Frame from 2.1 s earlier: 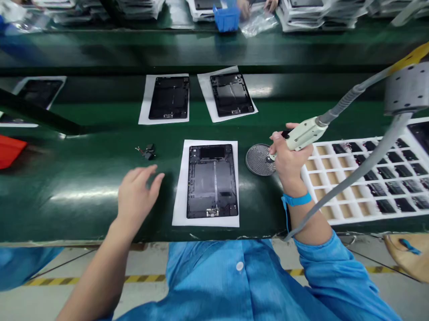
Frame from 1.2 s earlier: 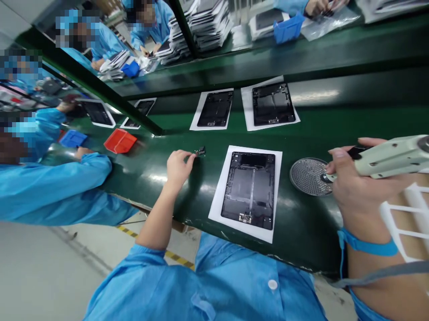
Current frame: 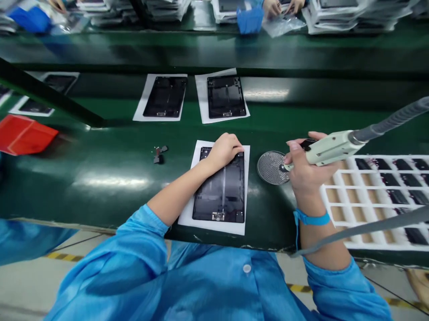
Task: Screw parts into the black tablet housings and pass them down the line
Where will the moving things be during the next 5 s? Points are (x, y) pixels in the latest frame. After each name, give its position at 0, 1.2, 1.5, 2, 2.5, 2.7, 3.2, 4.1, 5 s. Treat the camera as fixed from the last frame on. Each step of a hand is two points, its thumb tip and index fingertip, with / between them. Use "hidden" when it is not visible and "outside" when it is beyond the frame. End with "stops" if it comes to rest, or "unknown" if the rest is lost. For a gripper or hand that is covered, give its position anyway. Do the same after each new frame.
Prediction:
pale green electric screwdriver: (332, 149) (270, 119) (292, 115) (324, 125) (321, 125) (331, 121) (271, 117) (324, 152) (320, 156)
black tablet housing on white sheet: (220, 185) (220, 185) (220, 185) (220, 185) (220, 185) (220, 185) (220, 185) (217, 182) (233, 112)
left hand: (242, 148)/(242, 152) (242, 148)/(246, 151) (244, 148)/(245, 151) (244, 147)/(246, 150) (243, 147)/(245, 150) (243, 148)/(246, 150) (240, 148)/(244, 151) (202, 164)/(202, 156) (214, 114)/(212, 111)
right hand: (292, 142)/(307, 135) (240, 122)/(252, 115) (258, 117)/(272, 112) (293, 119)/(306, 117) (291, 120)/(303, 118) (290, 114)/(304, 107) (242, 122)/(253, 111) (290, 142)/(307, 135) (284, 149)/(295, 144)

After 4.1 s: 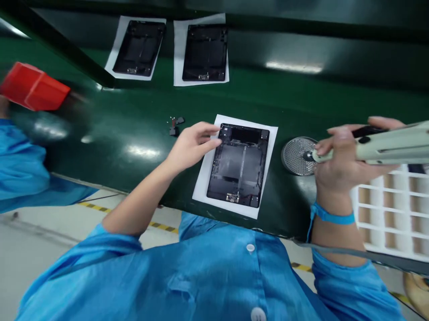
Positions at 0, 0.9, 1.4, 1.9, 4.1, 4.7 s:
pale green electric screwdriver: (389, 147) (372, 152) (368, 153) (371, 145) (359, 137) (391, 146)
black tablet housing on white sheet: (239, 165) (279, 79) (302, 44) stops
black tablet housing on white sheet: (205, 53) (205, 53) (205, 53) (195, 37) (240, 176) (240, 176)
left hand: (221, 143)/(222, 134) (240, 84)/(238, 80) (169, 69)/(160, 63) (171, 59)/(171, 53) unknown
right hand: (341, 130)/(369, 122) (326, 137)/(340, 133) (331, 137)/(342, 135) (337, 131)/(343, 129) (334, 130)/(338, 124) (345, 131)/(359, 127)

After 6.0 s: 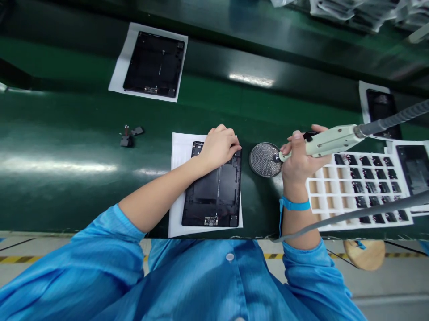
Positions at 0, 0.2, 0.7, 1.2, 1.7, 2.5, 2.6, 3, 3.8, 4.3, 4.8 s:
pale green electric screwdriver: (328, 142) (328, 142) (352, 142) (288, 123) (284, 124) (257, 123) (254, 123) (251, 120) (338, 138) (322, 128) (320, 127)
left hand: (239, 146)/(236, 150) (239, 147)/(236, 149) (239, 147)/(237, 149) (239, 147)/(239, 148) (239, 146)/(239, 149) (232, 143)/(231, 146) (229, 142)/(229, 142) (228, 140)/(229, 139) (237, 145)/(234, 147) stops
right hand: (297, 131)/(310, 129) (298, 131)/(309, 129) (307, 126)/(324, 122) (257, 119)/(270, 115) (254, 117)/(265, 114) unknown

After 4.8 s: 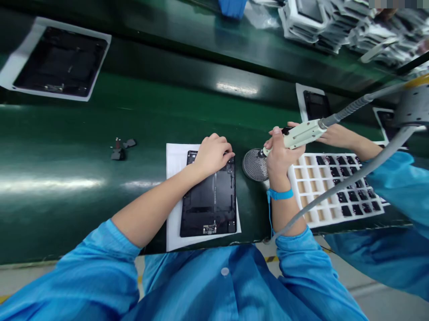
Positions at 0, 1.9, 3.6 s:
pale green electric screwdriver: (302, 135) hidden (255, 154)
left hand: (232, 153)/(229, 156) (218, 161)/(216, 161) unknown

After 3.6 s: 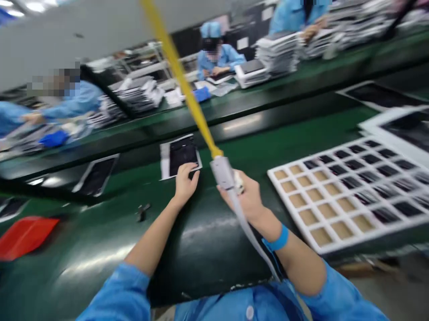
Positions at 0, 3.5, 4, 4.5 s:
pale green electric screwdriver: (236, 183) (228, 183) (228, 183) (238, 193)
black tablet housing on white sheet: (379, 95) (266, 108) (184, 148) (194, 199)
right hand: (220, 188)/(220, 176) (269, 137)/(268, 137) unknown

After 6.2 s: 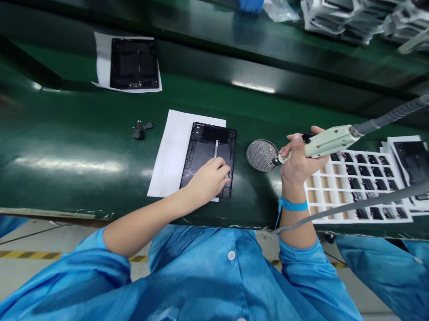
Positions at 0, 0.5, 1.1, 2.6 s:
pale green electric screwdriver: (327, 143) (318, 142) (329, 146) (259, 179)
left hand: (226, 177)/(227, 176) (219, 178)/(227, 179) (232, 196)/(239, 197) (224, 199)/(226, 197)
right hand: (297, 134)/(309, 129) (291, 134)/(303, 129) (294, 137)/(310, 130) (227, 180)/(239, 169)

